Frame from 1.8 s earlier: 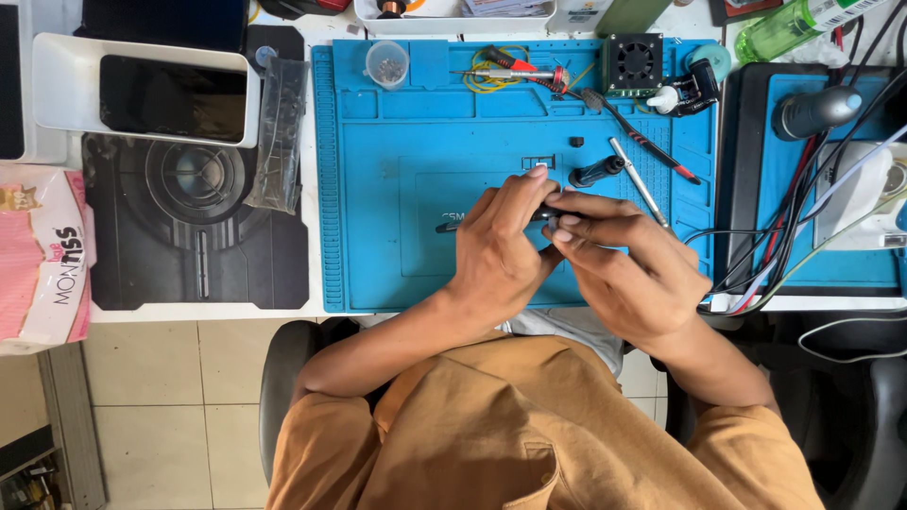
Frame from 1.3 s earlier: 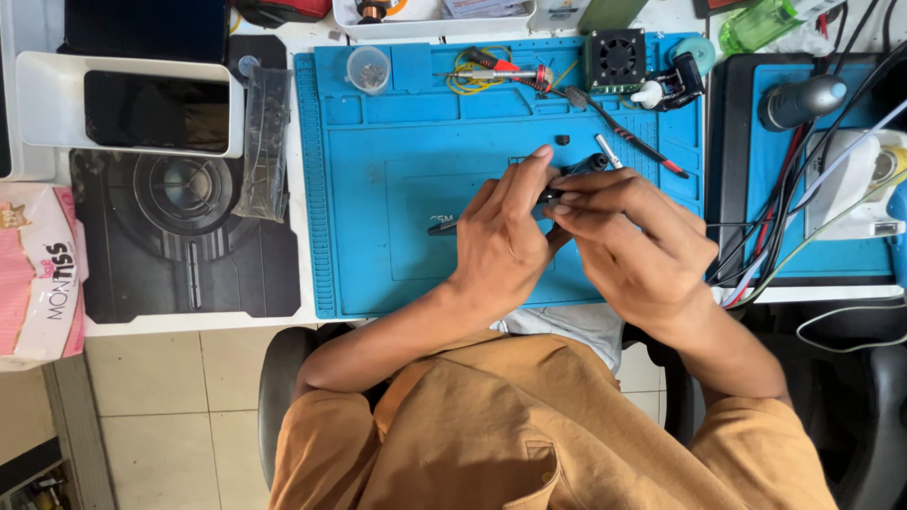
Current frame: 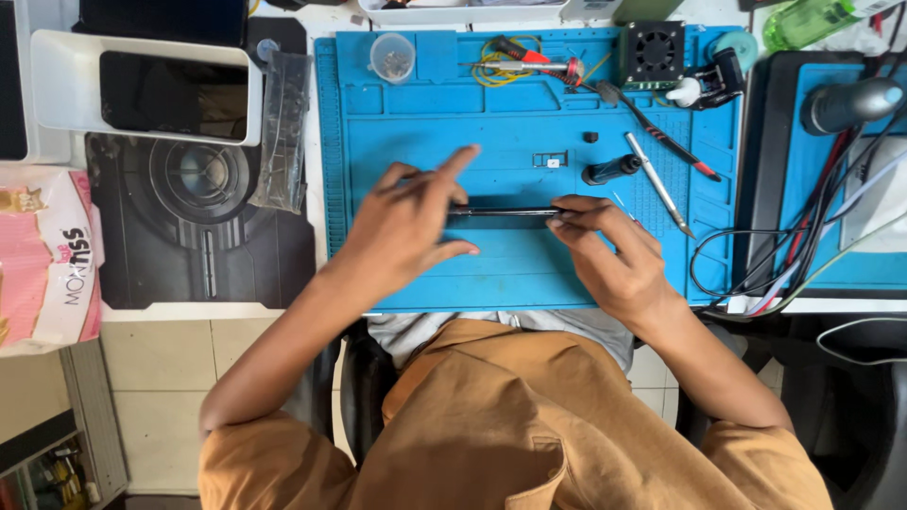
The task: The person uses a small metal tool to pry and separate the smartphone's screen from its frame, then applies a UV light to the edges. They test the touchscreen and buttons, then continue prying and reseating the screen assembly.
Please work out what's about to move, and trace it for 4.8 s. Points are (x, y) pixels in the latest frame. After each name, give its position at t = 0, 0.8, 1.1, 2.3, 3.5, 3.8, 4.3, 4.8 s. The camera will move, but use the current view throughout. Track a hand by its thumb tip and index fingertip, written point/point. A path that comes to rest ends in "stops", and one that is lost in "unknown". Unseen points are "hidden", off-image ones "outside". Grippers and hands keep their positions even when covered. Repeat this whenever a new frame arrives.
black smartphone: (496, 214) (470, 212) (469, 212) (458, 210) (504, 202) (507, 199) (518, 197) (534, 205)
left hand: (472, 251)/(469, 149) (474, 243)/(446, 208) (475, 242)/(447, 207) (436, 222)/(436, 199) (504, 209)/(504, 185) (509, 209)/(508, 184) (525, 221)/(522, 155) (538, 213)/(548, 140)
right hand: (560, 222)/(563, 225) (523, 210)/(532, 212) (514, 217)/(523, 213) (506, 200)/(513, 194) (526, 212)/(542, 211) (529, 214)/(546, 211) (525, 208)/(541, 210) (536, 214)/(561, 221)

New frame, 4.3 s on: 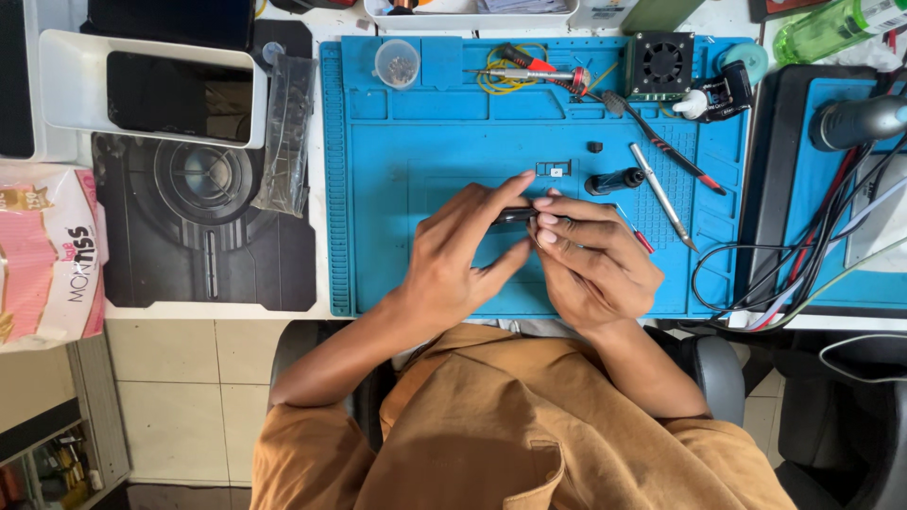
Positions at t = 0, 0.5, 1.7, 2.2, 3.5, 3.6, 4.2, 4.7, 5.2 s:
black smartphone: (522, 215) (538, 224) (594, 238) (566, 247) (560, 237) (561, 239) (562, 247) (553, 235) (499, 190)
left hand: (528, 238)/(527, 175) (541, 231)/(554, 163) (630, 257)/(528, 174) (602, 252)/(506, 211) (588, 242)/(494, 195) (588, 244)/(495, 197) (581, 244)/(516, 207) (611, 254)/(550, 206) (515, 195)/(424, 120)
right hand: (529, 226)/(545, 229) (540, 234)/(565, 242) (657, 276)/(662, 270) (620, 278)/(621, 269) (558, 260)/(559, 253) (559, 261)/(559, 252) (551, 269)/(547, 261) (587, 237)/(592, 224) (573, 247)/(575, 235)

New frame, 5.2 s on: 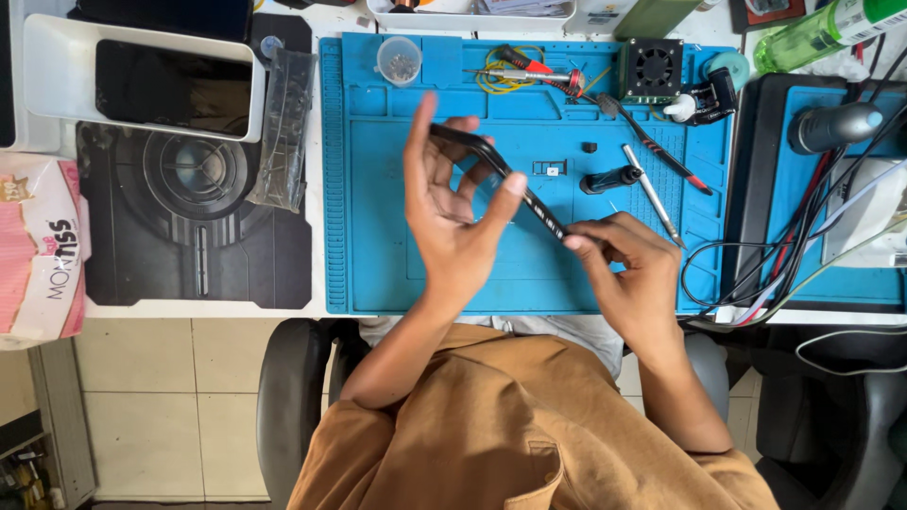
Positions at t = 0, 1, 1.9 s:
black smartphone: (505, 178) (533, 206) (559, 207)
left hand: (523, 182)/(434, 105) (501, 196)/(445, 125) (509, 193)/(477, 125)
right hand: (574, 237)/(576, 225) (606, 265)/(620, 203) (590, 236)/(576, 194)

